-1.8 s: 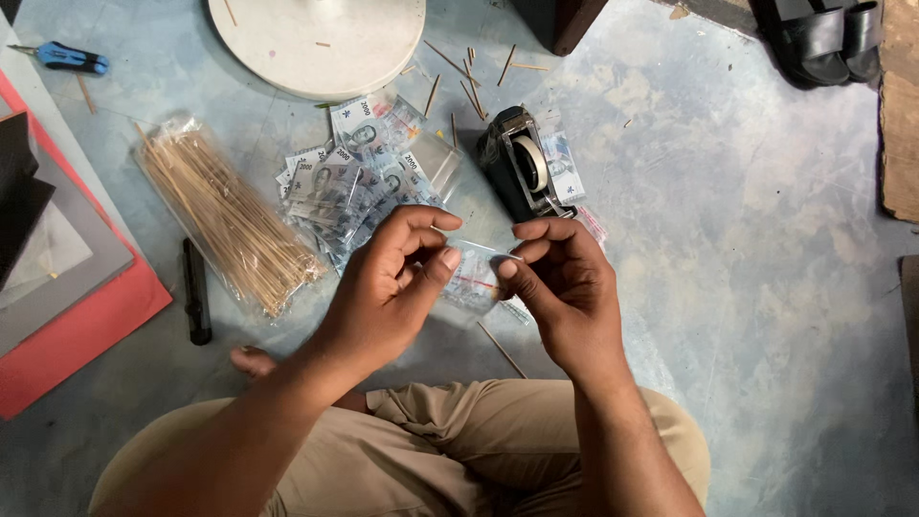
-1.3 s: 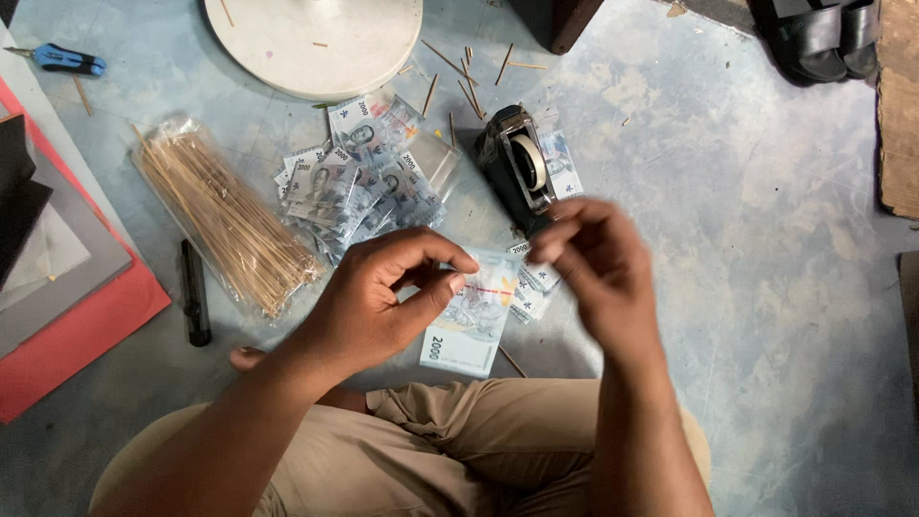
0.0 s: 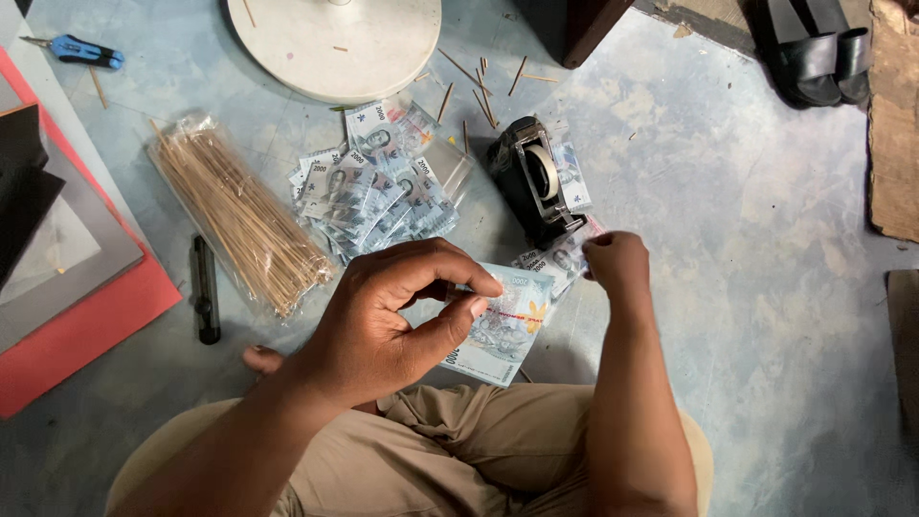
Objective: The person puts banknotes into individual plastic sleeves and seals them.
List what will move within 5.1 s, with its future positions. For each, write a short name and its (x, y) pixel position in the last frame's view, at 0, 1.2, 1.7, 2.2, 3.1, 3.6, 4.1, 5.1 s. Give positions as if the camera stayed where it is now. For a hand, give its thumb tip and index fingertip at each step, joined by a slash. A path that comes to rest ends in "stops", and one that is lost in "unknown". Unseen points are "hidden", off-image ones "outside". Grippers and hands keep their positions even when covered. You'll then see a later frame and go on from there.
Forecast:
2000 banknote in clear sleeve: (500, 325) (484, 286) (462, 237) (351, 195) (350, 187) stops
2000 banknote in clear sleeve: hidden hidden hidden (554, 267) (600, 241) (469, 309) (479, 301) (497, 309)
left hand: (478, 299)/(493, 293) (467, 267)/(472, 256) (428, 227)/(431, 204) (379, 258)/(372, 229) (446, 212)/(421, 182) (497, 265)/(510, 297) (460, 250)/(471, 276) (483, 276)/(496, 268)
right hand: (588, 246)/(584, 252) (493, 274)/(527, 247) (513, 277)/(521, 222) (553, 262)/(593, 267) (595, 234)/(599, 209) (520, 274)/(542, 212) (540, 274)/(519, 281) (522, 282)/(547, 232)

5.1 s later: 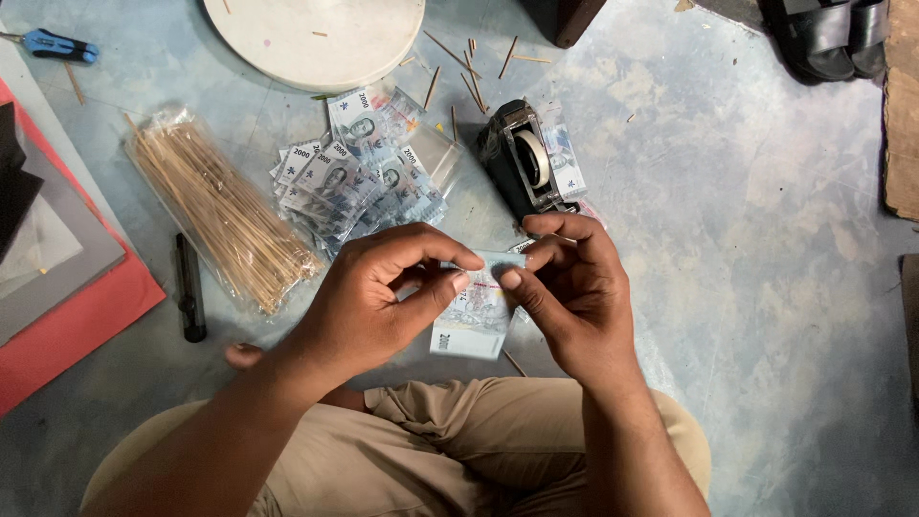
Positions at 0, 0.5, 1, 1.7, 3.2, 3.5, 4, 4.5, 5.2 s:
2000 banknote in clear sleeve: (477, 304) (462, 319) (450, 336) (435, 293) (458, 295) (393, 221) (351, 193) (340, 169) (340, 169)
2000 banknote in clear sleeve: hidden hidden hidden hidden hidden hidden (552, 256) (618, 202) (468, 306)
left hand: (458, 271)/(472, 262) (446, 284)/(461, 275) (441, 299)/(462, 287) (430, 265)/(443, 255) (435, 262)/(447, 250) (369, 200)/(361, 155) (374, 267)/(363, 232) (475, 271)/(463, 221) (482, 253)/(504, 270)
right hand: (505, 275)/(531, 222) (546, 193)/(550, 211) (561, 201)/(564, 207) (596, 197)/(585, 195) (463, 270)/(481, 289) (501, 260)/(511, 211) (559, 264)/(587, 259) (617, 223)/(622, 210) (513, 265)/(516, 265)

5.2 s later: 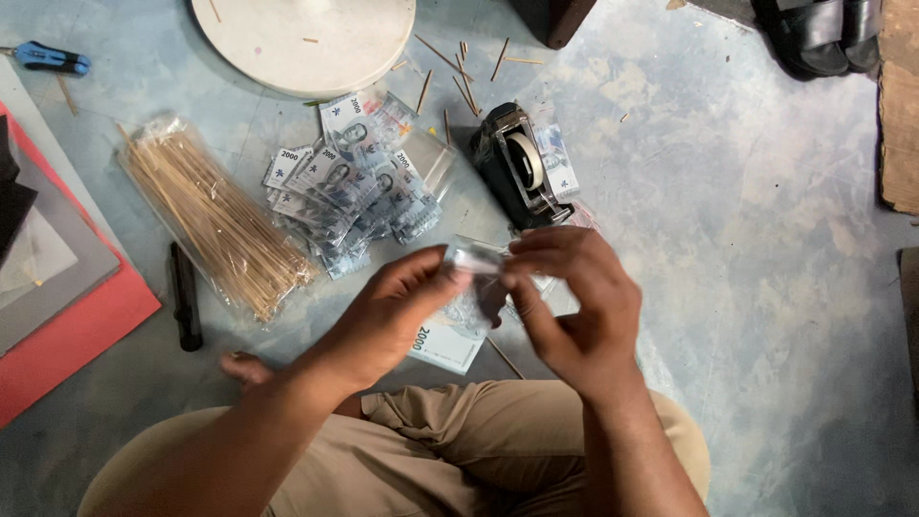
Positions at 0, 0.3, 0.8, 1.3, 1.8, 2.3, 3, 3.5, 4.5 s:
2000 banknote in clear sleeve: (459, 313) (453, 307) (461, 314) (463, 318) (458, 340) (453, 326) (456, 278) (451, 288) (341, 192)
left hand: (473, 259)/(495, 275) (446, 260)/(461, 275) (445, 265)/(464, 262) (438, 291)/(458, 273) (437, 311)/(456, 299) (429, 301)/(446, 290) (422, 273)/(432, 257) (427, 283)/(437, 263) (320, 174)/(320, 168)
right hand: (503, 271)/(506, 271) (476, 306)/(482, 264) (492, 274)/(513, 235) (546, 210)/(573, 197) (553, 201)/(555, 208) (585, 235)/(583, 239) (474, 298)/(510, 237) (457, 287)/(471, 276) (585, 228)/(606, 231)

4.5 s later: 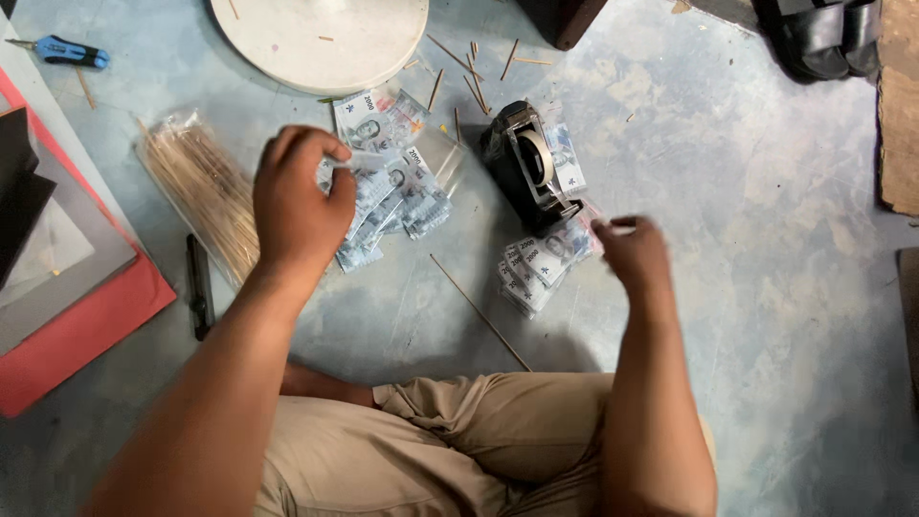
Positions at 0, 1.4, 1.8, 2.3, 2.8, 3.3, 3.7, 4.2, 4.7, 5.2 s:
2000 banknote in clear sleeve: hidden (472, 317) (473, 282) (475, 280) (472, 287) (473, 309) (478, 316) (472, 318) (481, 276) (497, 263)
left hand: (338, 166)/(339, 160) (503, 312)/(528, 312) (452, 234)/(503, 243) (477, 262)/(489, 251) (459, 251)/(458, 214) (456, 267)/(477, 256) (458, 276)/(476, 270) (451, 275)/(470, 265) (452, 255)/(472, 242) (463, 267)/(480, 257)
right hand: (592, 225)/(613, 229) (520, 264)/(546, 209) (528, 252)/(517, 254) (518, 252)/(535, 217) (510, 260)/(529, 220) (552, 198)/(564, 197) (571, 202)/(571, 207) (585, 229)/(581, 239) (499, 289)/(520, 228) (489, 275)/(514, 245)

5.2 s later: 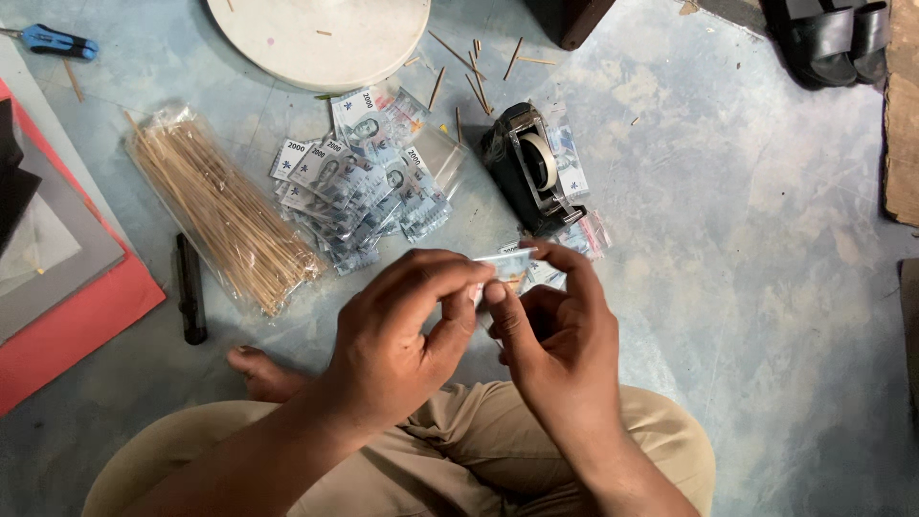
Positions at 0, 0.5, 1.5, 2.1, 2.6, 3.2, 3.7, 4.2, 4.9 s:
2000 banknote in clear sleeve: (501, 273) (488, 275) (324, 163) stops
2000 banknote in clear sleeve: hidden hidden (609, 232) (490, 312) (464, 314) (480, 310) (477, 332) (467, 332) (462, 270)
left hand: (467, 281)/(485, 271) (452, 267)/(469, 253) (448, 235)/(429, 182) (498, 280)/(517, 299) (459, 269)/(462, 214) (468, 277)/(488, 272) (464, 298)/(482, 286) (456, 296)/(479, 284) (439, 257)/(455, 244)
right hand: (494, 287)/(520, 255) (487, 316)/(494, 277) (615, 246)/(621, 245) (528, 259)/(554, 221) (514, 293)/(493, 282) (520, 279)/(544, 225) (564, 204)/(564, 208) (577, 229)/(574, 238) (495, 281)/(518, 218)

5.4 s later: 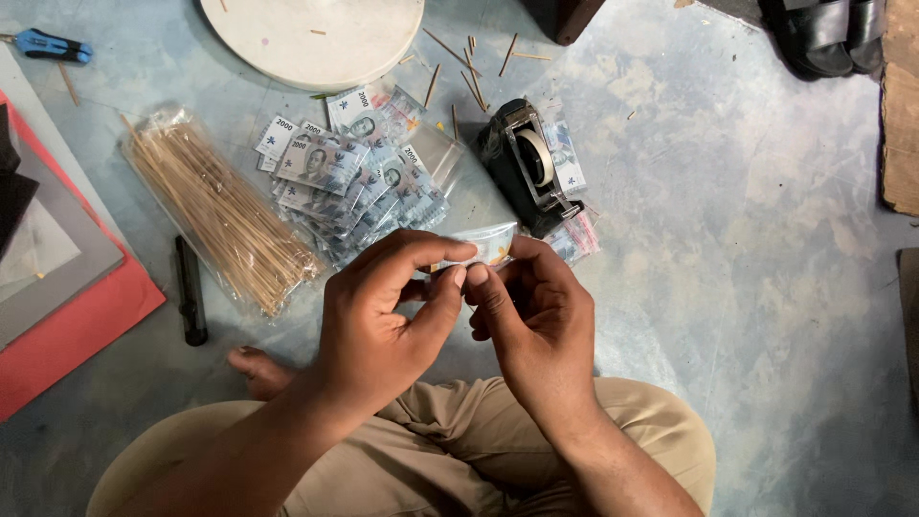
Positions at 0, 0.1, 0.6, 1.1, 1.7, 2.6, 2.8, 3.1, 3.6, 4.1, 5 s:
2000 banknote in clear sleeve: (474, 248) (473, 251) (470, 298) (379, 197) (362, 188) (384, 143) stops
2000 banknote in clear sleeve: hidden hidden hidden (542, 257) (553, 255) (479, 289) (458, 332) (460, 337) (454, 297) (459, 288) (483, 323)
left hand: (450, 271)/(466, 252) (448, 276)/(469, 254) (441, 267)/(455, 254) (352, 181)/(350, 170) (344, 151)/(326, 134) (482, 255)/(494, 217) (469, 257)/(492, 249) (483, 283)/(504, 296) (449, 227)/(477, 233) (455, 249)/(466, 226) (458, 296)/(480, 283)
right hand: (477, 269)/(482, 254) (478, 268)/(484, 266) (470, 282)/(496, 276) (570, 226)/(581, 221) (569, 255)/(585, 258) (455, 309)/(469, 258) (489, 272)/(509, 213) (497, 263)/(509, 250) (506, 266)/(496, 263) (499, 265)/(518, 221) (561, 196)/(561, 204)

